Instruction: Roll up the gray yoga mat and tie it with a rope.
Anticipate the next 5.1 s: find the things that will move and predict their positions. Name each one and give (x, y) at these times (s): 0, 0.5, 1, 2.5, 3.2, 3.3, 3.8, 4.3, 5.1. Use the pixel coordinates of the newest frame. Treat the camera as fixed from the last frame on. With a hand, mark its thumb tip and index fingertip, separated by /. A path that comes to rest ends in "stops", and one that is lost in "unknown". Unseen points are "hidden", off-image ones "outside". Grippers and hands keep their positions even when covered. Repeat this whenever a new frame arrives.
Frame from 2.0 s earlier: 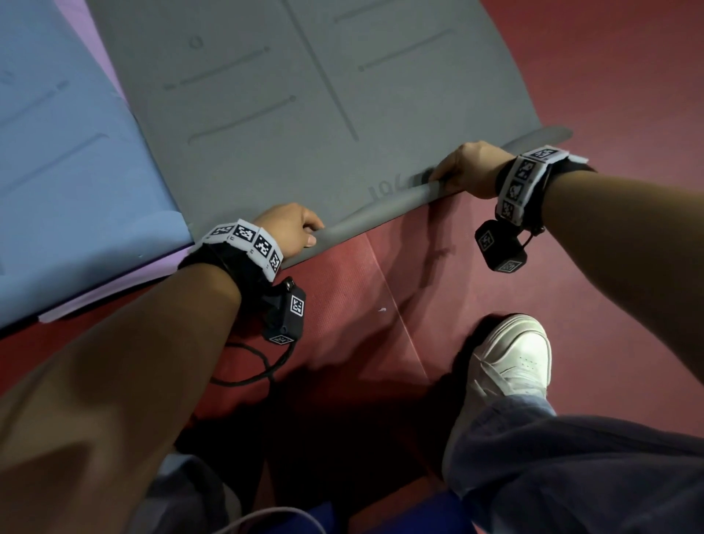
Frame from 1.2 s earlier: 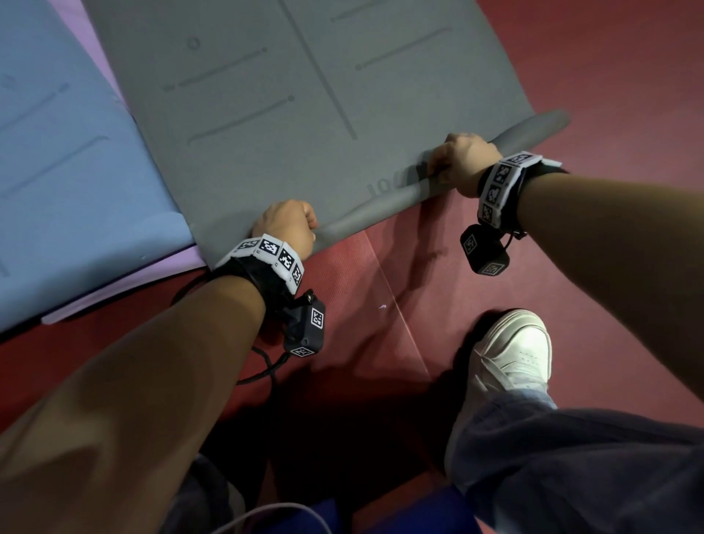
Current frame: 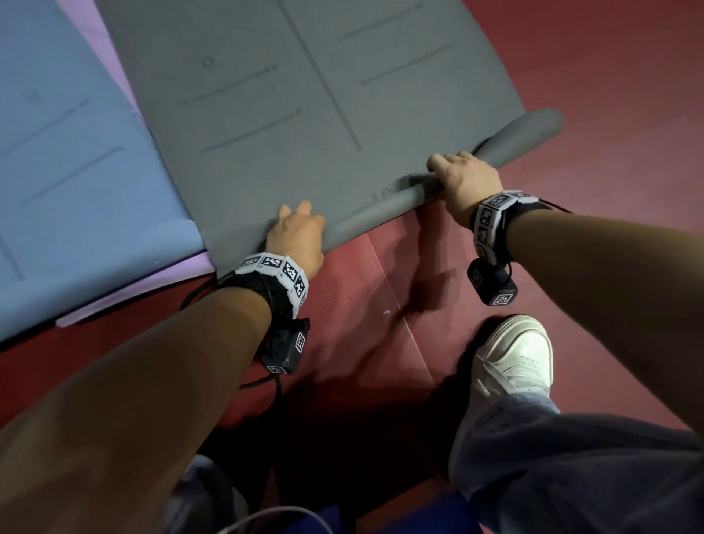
gray yoga mat: (336, 123) (331, 112) (330, 108) (320, 90) (307, 79) (306, 77) (303, 70) (303, 70) (300, 61)
left hand: (318, 250)/(313, 236) (303, 219)/(306, 206) (295, 215)/(306, 208) (298, 189)/(297, 180) (294, 193)/(284, 176) (290, 188)/(284, 162) (292, 183)/(279, 167) (274, 177)/(275, 149) (269, 167)/(271, 128)
right hand: (452, 187)/(440, 174) (448, 177)/(433, 171) (441, 177)/(430, 161) (428, 157)/(418, 144) (426, 130)/(412, 122) (420, 127)/(408, 121) (405, 144)/(391, 98) (397, 138)/(384, 97) (391, 119)/(378, 90)

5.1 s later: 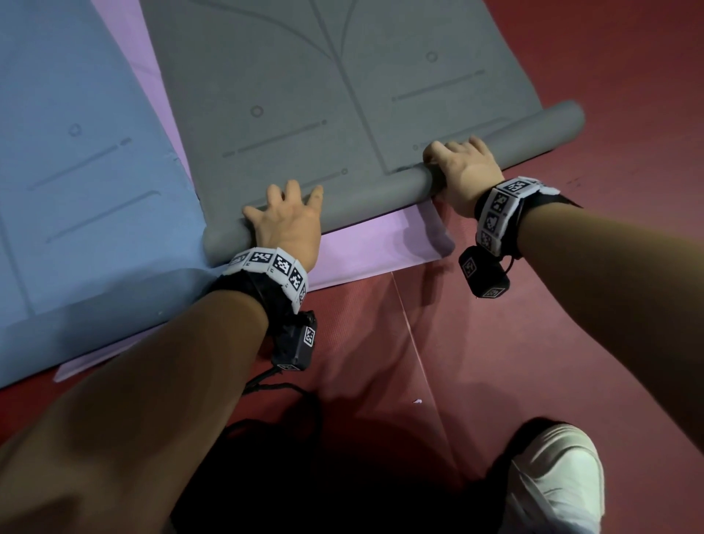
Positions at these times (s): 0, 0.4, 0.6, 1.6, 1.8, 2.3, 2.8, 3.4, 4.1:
gray yoga mat: (354, 127) (352, 114) (349, 107) (368, 171) (369, 175) (370, 176) (367, 166) stops
left hand: (307, 229)/(314, 189) (295, 233)/(309, 199) (305, 258)/(320, 225) (344, 346)/(352, 302) (347, 347)/(347, 306) (347, 333)/(350, 292) (335, 302)/(340, 274) (321, 294)/(344, 274) (345, 297)/(338, 263)
right hand: (441, 191)/(431, 161) (443, 193)/(438, 161) (463, 215)/(458, 174) (494, 293)/(493, 252) (487, 297)/(484, 260) (481, 283)/(464, 244) (477, 260)/(468, 232) (483, 258)/(472, 237) (486, 238)/(475, 211)

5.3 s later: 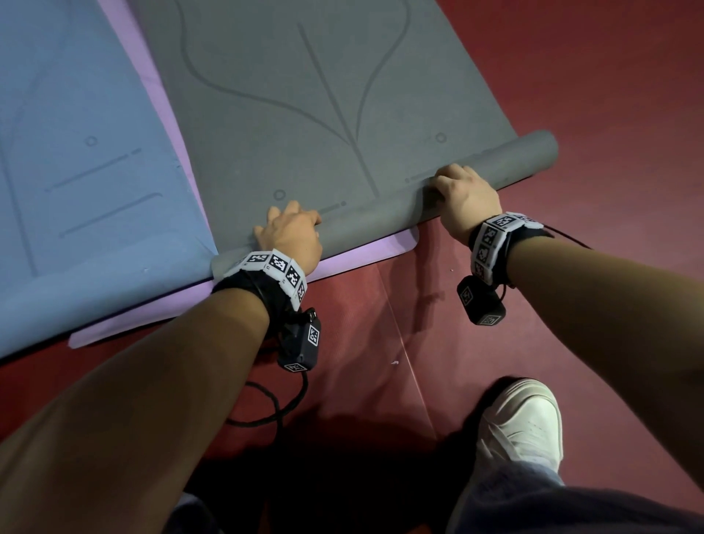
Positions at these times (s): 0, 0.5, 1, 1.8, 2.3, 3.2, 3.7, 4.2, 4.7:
gray yoga mat: (341, 138) (335, 130) (333, 123) (328, 121) (330, 120) (332, 121) (343, 148) (340, 147) (337, 139)
left hand: (309, 230)/(318, 220) (324, 243)/(314, 219) (311, 217)/(306, 200) (299, 225)/(297, 181) (289, 218)/(295, 184) (324, 291)/(322, 249) (343, 325)/(341, 290) (336, 307)/(333, 266) (327, 278)/(328, 246)
right hand: (447, 200)/(433, 190) (444, 196)/(428, 185) (427, 182)/(421, 175) (409, 186)/(395, 141) (404, 181)/(389, 136) (438, 237)/(424, 199) (453, 274)/(443, 229) (442, 256)/(426, 218) (437, 237)/(429, 208)

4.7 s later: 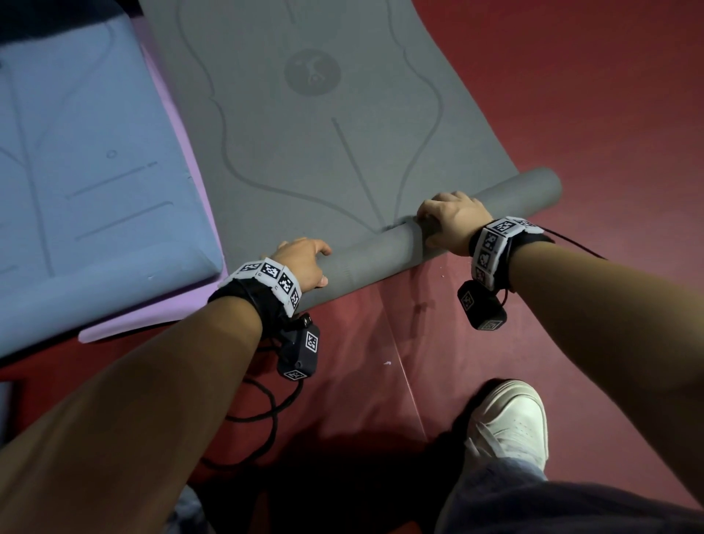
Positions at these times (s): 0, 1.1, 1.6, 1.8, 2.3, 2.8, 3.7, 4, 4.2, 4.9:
gray yoga mat: (336, 152) (329, 136) (330, 136) (330, 135) (327, 135) (322, 135) (320, 121) (317, 121) (317, 120) (334, 125)
left hand: (324, 280)/(325, 250) (334, 274)/(317, 243) (316, 259)/(315, 230) (311, 253)/(315, 227) (304, 231)/(311, 213) (319, 243)/(306, 202) (299, 204)/(295, 178) (301, 208)/(291, 177) (291, 221)/(291, 177) (320, 285)/(318, 229)
right hand: (427, 243)/(421, 216) (414, 227)/(406, 205) (410, 213)/(411, 199) (408, 209)/(407, 197) (396, 220)/(395, 188) (388, 192)/(383, 172) (384, 202)/(364, 153) (382, 199)/(360, 148) (375, 193)/(357, 150) (409, 245)/(390, 203)

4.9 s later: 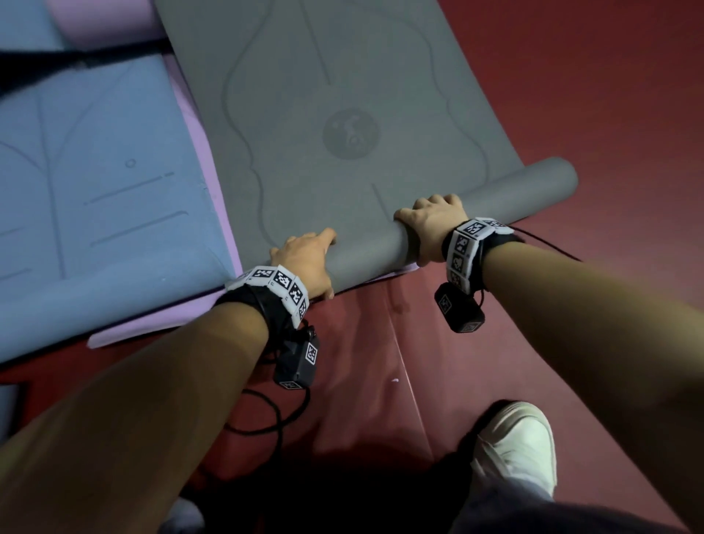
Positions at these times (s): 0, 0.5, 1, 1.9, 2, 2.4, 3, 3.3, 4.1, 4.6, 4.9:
gray yoga mat: (352, 145) (355, 164) (355, 166) (354, 160) (354, 160) (353, 159) (351, 156) (353, 156) (340, 138) (340, 133) (338, 131)
left hand: (331, 300)/(331, 244) (337, 328)/(339, 276) (335, 315)/(335, 265) (318, 273)/(321, 248) (316, 268)/(320, 244) (302, 252)/(317, 232) (331, 258)/(315, 236) (330, 267)/(313, 227) (304, 221)/(306, 206) (292, 203)/(303, 197) (316, 222)/(299, 196)
right hand: (420, 264)/(402, 222) (426, 296)/(415, 248) (410, 292)/(402, 234) (396, 250)/(399, 213) (395, 246)/(403, 217) (391, 235)/(394, 212) (394, 234)/(391, 206) (393, 227)/(395, 199) (390, 207)/(383, 190) (377, 194)/(368, 177) (373, 188)/(364, 174)

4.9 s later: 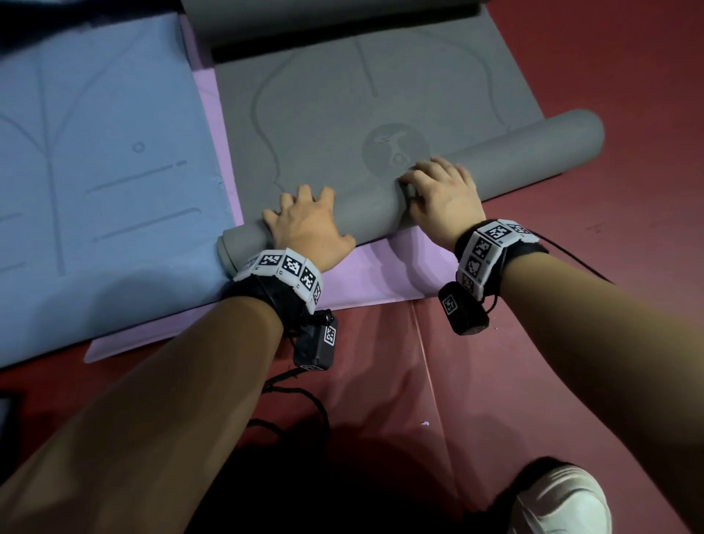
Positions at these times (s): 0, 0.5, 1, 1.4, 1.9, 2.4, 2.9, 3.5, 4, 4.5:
gray yoga mat: (383, 130) (379, 123) (381, 124) (414, 153) (431, 178) (429, 172) (429, 166) (428, 161) stops
left hand: (348, 238)/(329, 205) (313, 248)/(323, 188) (323, 247)/(328, 188) (347, 321)/(354, 250) (344, 350)/(352, 277) (340, 330)/(347, 266) (333, 307)/(343, 259) (318, 267)/(342, 244) (313, 254)/(335, 234) (346, 271)/(336, 230)
right hand: (418, 202)/(407, 182) (424, 220)/(400, 157) (423, 220)/(405, 166) (445, 294)/(434, 239) (439, 326)/(436, 267) (437, 310)/(429, 255) (434, 287)/(439, 245) (429, 252)/(429, 232) (431, 246)/(427, 224) (436, 239)/(435, 221)

